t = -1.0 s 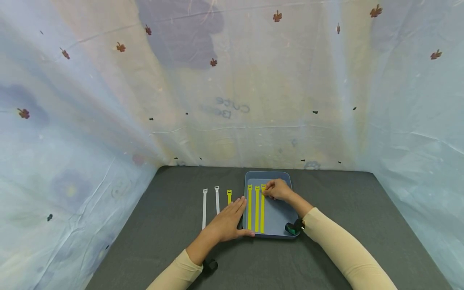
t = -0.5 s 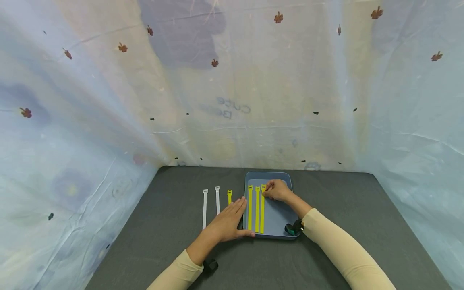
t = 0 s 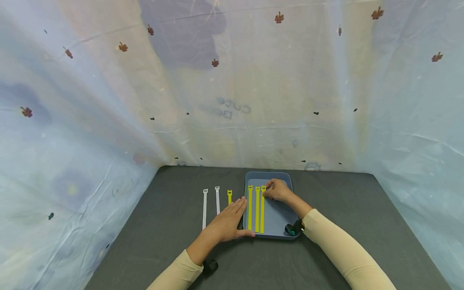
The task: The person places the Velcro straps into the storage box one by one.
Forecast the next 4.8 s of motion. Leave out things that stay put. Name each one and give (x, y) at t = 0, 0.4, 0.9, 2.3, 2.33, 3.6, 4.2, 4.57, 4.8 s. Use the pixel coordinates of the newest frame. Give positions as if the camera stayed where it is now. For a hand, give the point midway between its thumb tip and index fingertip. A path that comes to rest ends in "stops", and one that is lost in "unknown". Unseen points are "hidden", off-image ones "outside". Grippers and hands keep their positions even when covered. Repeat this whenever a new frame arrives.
right hand: (262, 192) (264, 190) (269, 187) (286, 210) (286, 211) unknown

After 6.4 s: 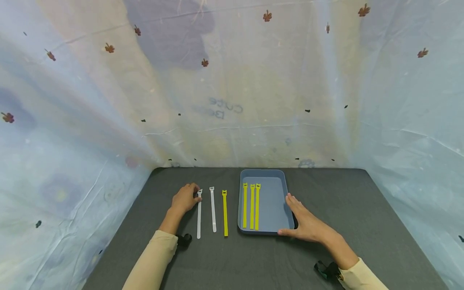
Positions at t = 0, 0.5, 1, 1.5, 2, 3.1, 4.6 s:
white Velcro strap: (199, 214) (199, 215) (200, 215) (202, 213) (211, 207) (243, 194) (272, 199)
left hand: (197, 196) (197, 194) (198, 193) (202, 193) (210, 188) (238, 175) (267, 180)

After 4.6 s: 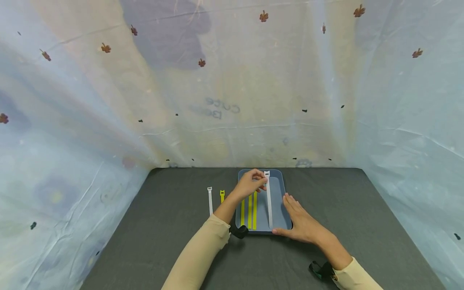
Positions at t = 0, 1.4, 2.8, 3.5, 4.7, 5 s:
white Velcro strap: (269, 199) (279, 206) stops
left hand: (265, 180) (273, 190) (268, 189) (244, 181) (205, 186) (204, 188)

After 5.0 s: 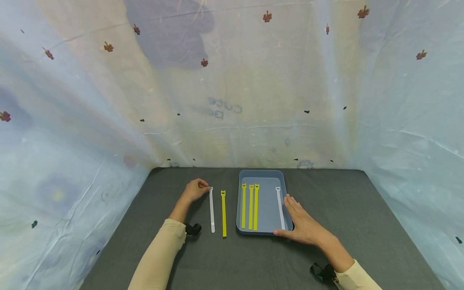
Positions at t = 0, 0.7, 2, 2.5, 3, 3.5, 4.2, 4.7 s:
white Velcro strap: (212, 210) (211, 210) (213, 210) (214, 211) (216, 209) (223, 201) (240, 192) (259, 190)
left hand: (205, 188) (206, 192) (208, 189) (208, 189) (210, 186) (215, 180) (230, 173) (250, 174)

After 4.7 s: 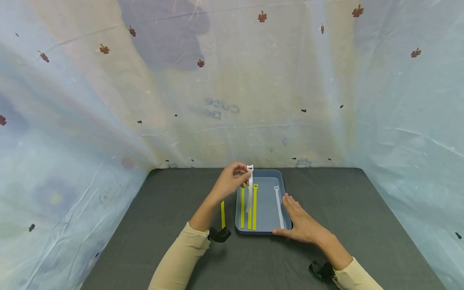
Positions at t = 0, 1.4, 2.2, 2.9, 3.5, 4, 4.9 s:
white Velcro strap: (251, 188) (268, 197) (269, 206) stops
left hand: (247, 174) (263, 179) (264, 186) (265, 191) (265, 192) (267, 191) (255, 187)

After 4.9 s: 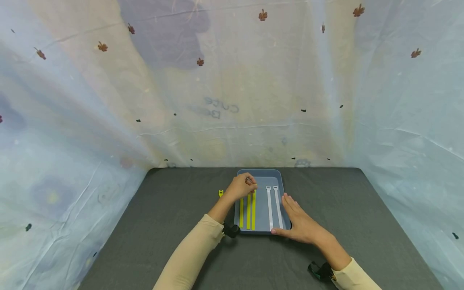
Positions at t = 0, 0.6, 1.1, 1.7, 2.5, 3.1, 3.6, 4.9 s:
yellow Velcro strap: (221, 194) (221, 194) (221, 194) (221, 194) (217, 216) stops
left hand: (254, 186) (237, 184) (221, 187) (214, 191) (216, 195) (217, 197) (217, 197) (218, 191)

